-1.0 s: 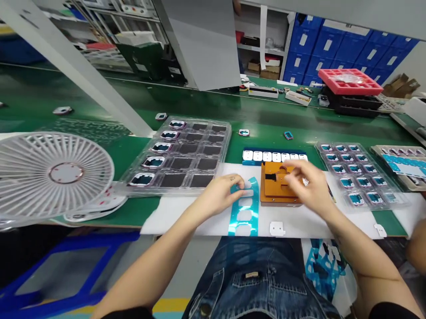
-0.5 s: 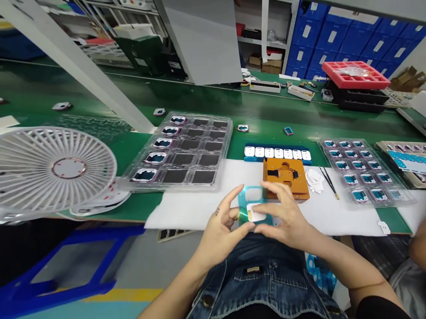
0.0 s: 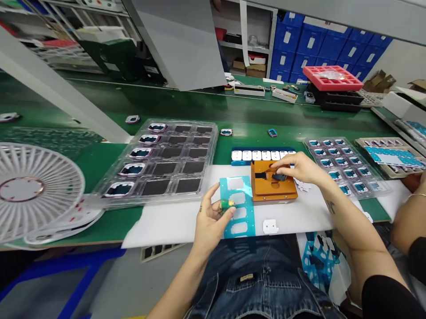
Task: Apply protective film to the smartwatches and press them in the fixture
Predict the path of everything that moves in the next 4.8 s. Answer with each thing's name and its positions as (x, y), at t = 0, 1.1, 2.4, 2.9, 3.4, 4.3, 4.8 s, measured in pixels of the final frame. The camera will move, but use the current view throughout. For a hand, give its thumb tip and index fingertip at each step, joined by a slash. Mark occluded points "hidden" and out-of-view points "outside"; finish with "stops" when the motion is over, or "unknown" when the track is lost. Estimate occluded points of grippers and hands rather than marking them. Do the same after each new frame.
blue carrier strip with empty cutouts: (237, 207) (235, 207) (345, 242) hidden hidden hidden hidden
purple smartwatch case: (120, 189) (120, 189) (120, 189) (120, 189) (120, 189) (225, 214) (272, 232)
bunch of white backing papers: (303, 185) (300, 173) hidden hidden hidden hidden hidden
left hand: (236, 205)/(219, 183) (237, 208)/(221, 186) (322, 252)/(315, 225) (265, 263)/(262, 255) (194, 233)/(201, 224) (227, 221)/(222, 222) (267, 236)/(268, 220)
right hand: (277, 169)/(270, 168) (305, 186)/(294, 177) (342, 256)/(340, 243) unknown

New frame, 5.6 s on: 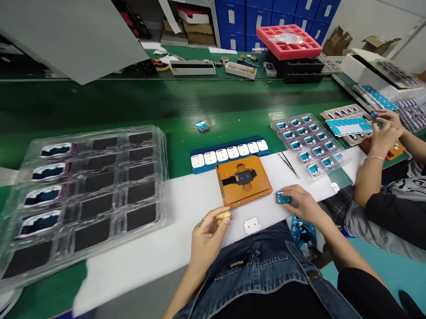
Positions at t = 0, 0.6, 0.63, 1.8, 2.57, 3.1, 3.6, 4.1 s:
purple smartwatch case: (284, 198) (244, 176) (244, 176) hidden (244, 175) (237, 212) (244, 222) (255, 221)
watch film with white backing: (245, 177) hidden hidden hidden hidden (237, 212) (244, 222) (255, 221)
left hand: (229, 217)/(229, 209) (224, 218)/(226, 209) (224, 218)/(226, 209) (224, 217)/(224, 208) (236, 192)/(240, 182) (234, 215)/(237, 195) (242, 225)/(234, 221) (259, 236)/(252, 211)
right hand: (285, 202)/(280, 197) (245, 183)/(232, 158) (246, 183)/(232, 158) (237, 217)/(230, 178) (282, 184)/(279, 159) (272, 201)/(266, 196) (247, 228)/(250, 223) (247, 227)/(248, 220)

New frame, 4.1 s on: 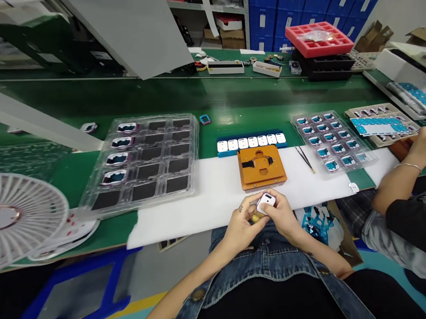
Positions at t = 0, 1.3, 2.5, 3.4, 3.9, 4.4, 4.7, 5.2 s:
blue carrier strip with white films: (252, 142) (252, 142) (252, 142) (252, 142) (246, 143) (250, 142) (245, 140) (204, 207)
purple smartwatch case: (266, 204) (262, 204) (263, 212) (254, 168) (229, 121) stops
watch film with white backing: (266, 204) (263, 204) (336, 193) hidden hidden hidden hidden hidden
left hand: (269, 217)/(264, 195) (258, 210)/(260, 192) (253, 210)/(261, 202) (230, 210)/(240, 193) (226, 210)/(232, 202) (222, 208)/(230, 201) (219, 212)/(228, 204) (180, 223)/(220, 220)
right hand: (259, 207)/(260, 201) (265, 200)/(266, 203) (346, 196)/(342, 200) (270, 175)/(261, 174) (263, 140)/(259, 139) (270, 143)/(266, 146) (268, 133)/(266, 136) (224, 166)/(219, 173)

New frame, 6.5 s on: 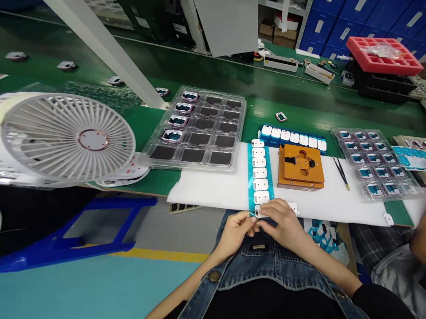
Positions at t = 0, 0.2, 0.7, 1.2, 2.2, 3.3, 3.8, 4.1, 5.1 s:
purple smartwatch case: (172, 136) (172, 136) (172, 136) (172, 136) (280, 183) (302, 163) hidden hidden (301, 162)
watch film with white backing: (261, 211) (262, 210) (308, 162) (304, 163) (309, 158) hidden hidden hidden hidden
left hand: (258, 217)/(258, 224) (259, 217)/(257, 224) (260, 230)/(260, 227) (228, 198)/(232, 200) (281, 192)/(283, 191) (261, 180)/(262, 171) (260, 180)/(262, 171) (262, 181)/(263, 171) (301, 170)/(308, 161)
right hand: (259, 219)/(257, 216) (258, 216)/(257, 218) (305, 153)/(308, 160) (309, 159)/(305, 164) (295, 182)/(287, 181) (304, 167)/(301, 144) (289, 191)/(293, 157) (288, 192)/(291, 158) (336, 185)/(345, 165)

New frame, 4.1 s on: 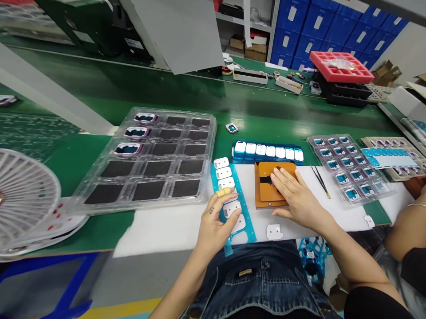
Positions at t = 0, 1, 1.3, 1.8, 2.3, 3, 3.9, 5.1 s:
purple smartwatch case: hidden (281, 178) (282, 176) (262, 230) (276, 233) (271, 233) (263, 243) hidden
watch film with white backing: hidden hidden hidden (265, 234) (279, 236) (275, 238) (294, 237) (311, 195)
left hand: (238, 208)/(238, 197) (279, 190)/(285, 179) (289, 190)/(296, 173) (265, 235)/(257, 225) (279, 250)/(271, 233) (270, 248)/(274, 229) (262, 243)/(273, 229) (238, 252)/(239, 261)
right hand: (269, 214)/(268, 176) (316, 199)/(322, 177) (322, 203)/(317, 188) (267, 236)/(268, 230) (272, 238)/(271, 231) (278, 231)/(271, 231) (305, 230)/(294, 232) (272, 131)/(271, 116)

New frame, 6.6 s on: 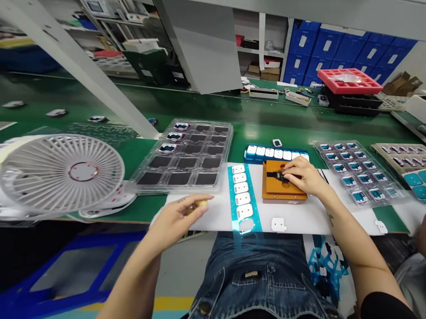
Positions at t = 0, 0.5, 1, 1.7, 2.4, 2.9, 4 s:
purple smartwatch case: (168, 147) (166, 149) (257, 196) (290, 176) (280, 174) hidden (288, 175)
left hand: (208, 208)/(212, 202) (189, 144)/(172, 150) (253, 203)/(253, 206) (245, 199)/(244, 190) (247, 200)/(246, 190) (265, 159)/(269, 156) (285, 182)/(292, 170)
right hand: (285, 174)/(282, 177) (289, 169)/(285, 171) (275, 199)/(270, 193) (290, 182)/(287, 161) (277, 205)/(274, 171) (274, 208)/(272, 173) (325, 185)/(314, 161)

